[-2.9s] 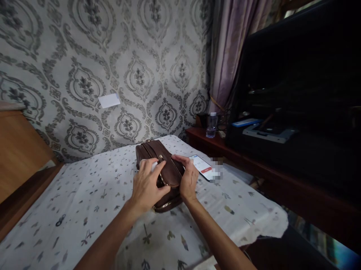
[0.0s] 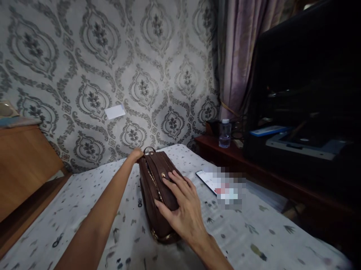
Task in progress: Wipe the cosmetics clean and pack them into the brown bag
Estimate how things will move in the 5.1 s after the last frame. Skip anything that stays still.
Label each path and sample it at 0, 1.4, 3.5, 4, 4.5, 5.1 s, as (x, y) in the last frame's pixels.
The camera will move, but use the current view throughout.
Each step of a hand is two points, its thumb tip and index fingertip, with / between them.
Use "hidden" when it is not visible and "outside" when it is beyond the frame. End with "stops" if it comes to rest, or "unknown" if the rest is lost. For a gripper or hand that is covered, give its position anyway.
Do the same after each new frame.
right hand: (157, 197)/(162, 180) (163, 197)/(163, 183) (165, 198)/(161, 186) (151, 197)/(153, 177) stops

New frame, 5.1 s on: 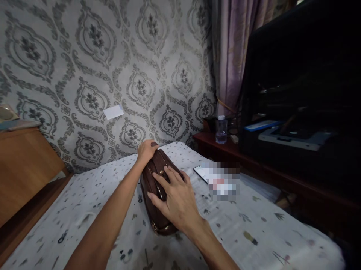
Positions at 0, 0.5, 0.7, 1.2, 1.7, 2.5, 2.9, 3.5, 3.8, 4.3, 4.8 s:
right hand: (149, 191)/(153, 174) (149, 191)/(153, 174) (149, 192)/(153, 174) (149, 191)/(152, 173) (149, 190)/(154, 171) (157, 191)/(155, 176) (157, 192)/(155, 176) (160, 189)/(157, 176) (159, 189)/(158, 176) (160, 189)/(159, 176) (162, 189)/(159, 179)

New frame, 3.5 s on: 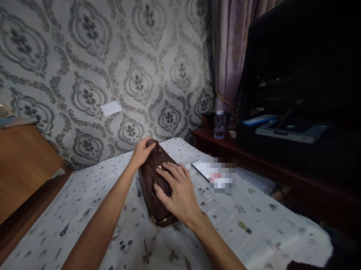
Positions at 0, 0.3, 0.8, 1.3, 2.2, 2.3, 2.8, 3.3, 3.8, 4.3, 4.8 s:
left hand: (155, 143)/(154, 146) (142, 151)/(141, 153) (144, 152)/(142, 157) (158, 150)/(159, 145) (161, 142)/(160, 150) (160, 142)/(160, 149) (143, 152)/(139, 159) (147, 155)/(145, 161) (165, 152)/(165, 153) (163, 146)/(162, 152) (164, 150)/(162, 154)
right hand: (158, 183)/(156, 170) (157, 183)/(156, 170) (158, 183)/(157, 170) (160, 183)/(157, 173) (162, 181)/(159, 170) (161, 181)/(159, 170) (161, 183)/(158, 173) (160, 182)/(158, 172) (167, 182)/(166, 178) (163, 182)/(166, 168) (163, 183)/(165, 170)

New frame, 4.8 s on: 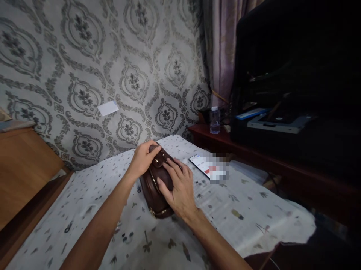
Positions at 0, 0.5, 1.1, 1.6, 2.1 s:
left hand: (160, 147)/(159, 151) (144, 154)/(141, 161) (141, 155)/(140, 161) (147, 167)/(147, 158) (146, 167)/(149, 156)
right hand: (161, 177)/(162, 165) (159, 179)/(158, 163) (166, 174)/(160, 167) (154, 183)/(159, 165) (157, 180)/(156, 167)

